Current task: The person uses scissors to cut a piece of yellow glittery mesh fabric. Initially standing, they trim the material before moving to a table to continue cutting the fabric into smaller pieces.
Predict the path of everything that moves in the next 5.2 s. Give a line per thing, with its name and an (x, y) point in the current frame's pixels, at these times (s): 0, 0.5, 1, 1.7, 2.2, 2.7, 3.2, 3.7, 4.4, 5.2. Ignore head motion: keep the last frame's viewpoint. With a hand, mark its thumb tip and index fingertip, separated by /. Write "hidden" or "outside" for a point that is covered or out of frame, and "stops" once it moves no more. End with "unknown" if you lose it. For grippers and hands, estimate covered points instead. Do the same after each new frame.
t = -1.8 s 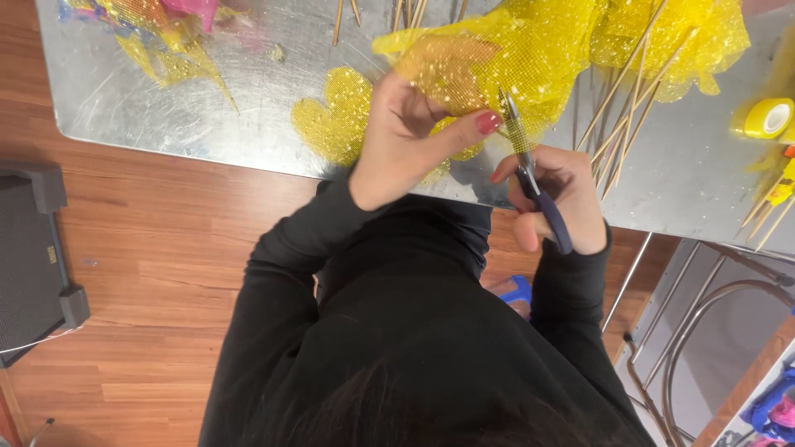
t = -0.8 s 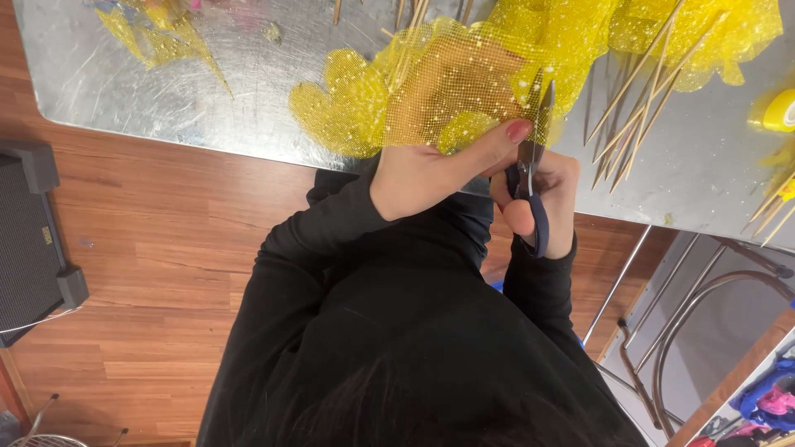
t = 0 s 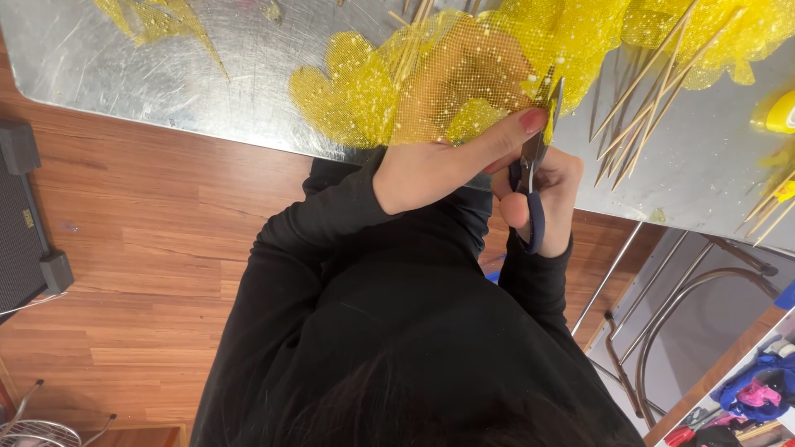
yellow glitter mesh sheet: (484, 68) (482, 68) (487, 66) (495, 56) (500, 65) (501, 64) (504, 79) (506, 75) (489, 53) (503, 64)
left hand: (535, 117)/(523, 99) (544, 117)/(496, 146) (542, 121)/(515, 94) (547, 110)/(542, 71) (551, 122)/(554, 89) (546, 122)/(551, 90) (546, 128)/(543, 101) (547, 125)/(550, 96) (541, 99)/(540, 91) (562, 109)/(555, 107)
right hand: (518, 214)/(492, 180) (505, 210)/(513, 195) (502, 209)/(508, 197) (512, 227)/(496, 173) (524, 230)/(498, 179) (531, 223)/(495, 187) (525, 241)/(499, 183) (525, 215)/(500, 170) (511, 228)/(502, 171) (530, 209)/(508, 173)

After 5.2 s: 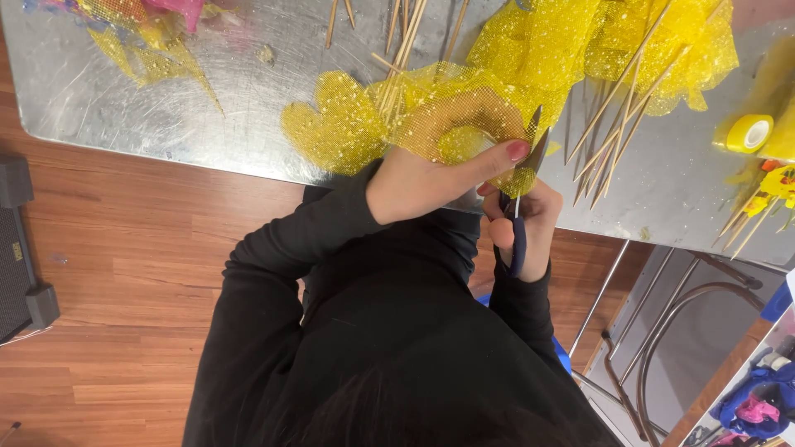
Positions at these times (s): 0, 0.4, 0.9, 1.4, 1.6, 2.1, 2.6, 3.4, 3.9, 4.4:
scissors with navy handles: (519, 190) (516, 194) (511, 194) (513, 195) (512, 194) (511, 200) (513, 199) (512, 204) (520, 212) (531, 209)
yellow glitter mesh sheet: (472, 106) (467, 98) (456, 97) (448, 81) (442, 75) (441, 79) (448, 79) (456, 82) (473, 77) (494, 69)
left hand: (525, 144)/(521, 142) (516, 145)/(517, 138) (509, 145)/(509, 137) (500, 143)/(495, 117) (489, 139)/(490, 102) (480, 154)/(485, 106) (483, 158)/(454, 151) (490, 134)/(494, 143) (502, 139)/(495, 131) (520, 131)/(503, 125)
right hand: (505, 233)/(487, 199) (504, 236)/(485, 202) (500, 234)/(482, 204) (498, 233)/(484, 206) (498, 231)/(483, 206) (501, 240)/(484, 211) (503, 248)/(486, 208) (503, 244)/(491, 218) (513, 268)/(499, 221) (526, 256)/(507, 218)

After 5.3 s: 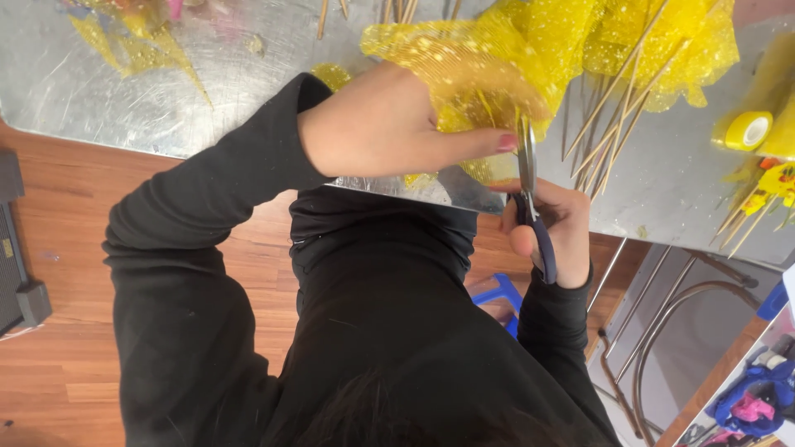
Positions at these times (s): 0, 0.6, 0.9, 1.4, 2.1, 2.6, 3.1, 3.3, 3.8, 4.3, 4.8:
scissors with navy handles: (528, 199) (530, 201) (532, 202) (530, 202) (515, 215) (508, 221) (511, 206) (500, 199) (501, 202) stops
yellow glitter mesh sheet: (482, 65) (490, 77) (487, 80) (486, 79) (492, 89) (503, 86) (507, 75) (508, 80) (513, 86) (509, 95) (500, 95)
left hand: (509, 134)/(534, 109) (513, 144)/(516, 113) (509, 153)/(507, 123) (506, 152)/(510, 104) (518, 129)/(414, 136) (529, 132)/(435, 135) (483, 152)/(500, 83) (484, 140)/(503, 96) (489, 140)/(509, 109) (483, 141)/(490, 129) (470, 144)/(509, 119)
right hand: (522, 242)/(496, 195) (522, 272)/(516, 217) (526, 257)/(523, 226) (518, 243)/(506, 210) (517, 261)/(498, 228) (510, 270)/(492, 232) (505, 245)/(489, 216) (487, 238)/(482, 209) (495, 256)/(473, 210) (495, 246)/(474, 213) (489, 242)/(476, 216)

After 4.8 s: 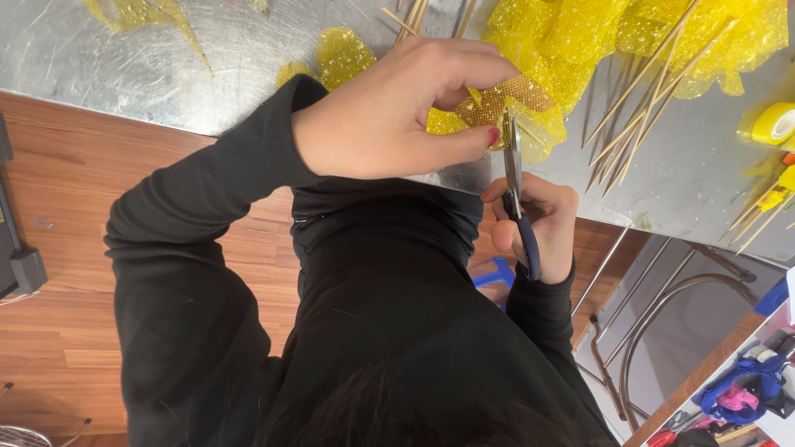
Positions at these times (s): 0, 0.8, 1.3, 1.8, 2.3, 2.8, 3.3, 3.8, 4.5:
scissors with navy handles: (515, 196) (513, 195) (508, 195) (506, 195) (522, 196) (514, 194) (524, 190) (532, 190) (528, 183)
yellow glitter mesh sheet: (532, 77) (528, 79) (525, 78) (524, 79) (533, 66) (509, 54) (508, 87) (505, 79) (490, 85)
left hand: (493, 130)/(539, 104) (489, 134)/(528, 116) (498, 95)/(433, 119) (499, 95)/(434, 116) (505, 112)/(510, 103) (482, 131)/(490, 90) (514, 188)/(504, 99) (516, 140)/(526, 87) (525, 136)/(513, 131)
right hand: (504, 235)/(489, 205) (499, 233)/(488, 208) (491, 235)/(489, 210) (486, 234)/(490, 211) (511, 255)/(495, 205) (507, 262)/(490, 202) (517, 243)/(500, 217) (527, 261)/(497, 197) (517, 255)/(502, 212)

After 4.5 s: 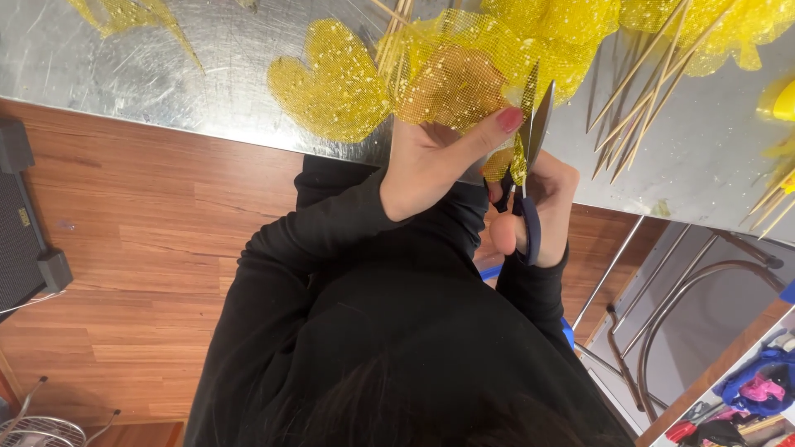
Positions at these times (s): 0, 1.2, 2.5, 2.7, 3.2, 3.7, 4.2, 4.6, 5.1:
scissors with navy handles: (524, 166) (526, 170) (518, 175) (521, 175) (520, 180) stops
yellow glitter mesh sheet: (478, 65) (478, 71) (472, 73) (473, 71) (471, 70) (476, 60) (491, 47) (498, 45) (507, 51)
left hand: (516, 116)/(505, 113) (520, 132)/(499, 140) (506, 131)/(497, 135) (502, 130)/(501, 124) (498, 129)/(501, 102) (498, 128)/(498, 112) (492, 103)/(485, 112) (489, 142)/(396, 101) (473, 138)/(480, 82)
right hand: (511, 241)/(500, 198) (512, 225)/(490, 195) (509, 252)/(491, 190) (514, 244)/(501, 199) (512, 233)/(498, 199) (517, 223)/(506, 193) stops

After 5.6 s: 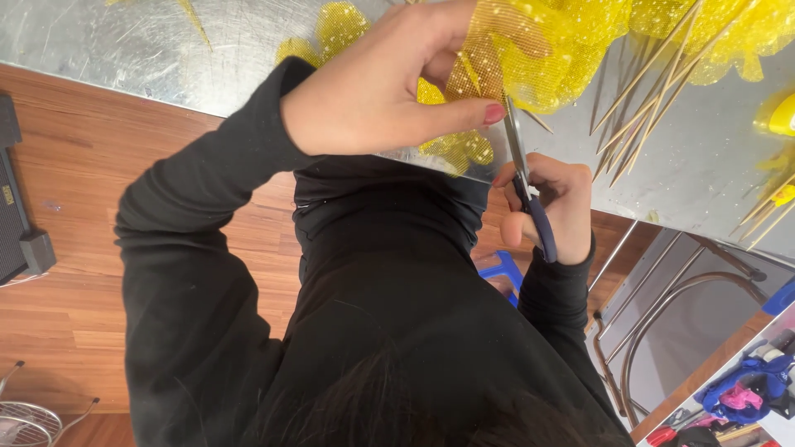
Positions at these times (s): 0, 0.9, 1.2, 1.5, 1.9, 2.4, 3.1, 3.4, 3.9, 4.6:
yellow glitter mesh sheet: (524, 47) (533, 65) (530, 68) (530, 68) (531, 70) (533, 67) (528, 70) (531, 67) (531, 68) (513, 59)
left hand: (507, 112)/(539, 60) (482, 126)/(499, 73) (477, 137)/(495, 85) (473, 128)/(521, 80) (482, 146)/(518, 81) (482, 143)/(504, 78) (468, 158)/(463, 88) (520, 111)/(460, 107) (526, 99)/(456, 113) (486, 90)/(502, 52)
right hand: (511, 234)/(501, 190) (512, 228)/(518, 207) (504, 228)/(504, 202) (496, 223)/(504, 202) (503, 237)/(504, 197) (495, 240)/(505, 201) (495, 222)/(499, 201) (498, 222)/(497, 199) (496, 222)/(499, 201) (527, 237)/(514, 191)

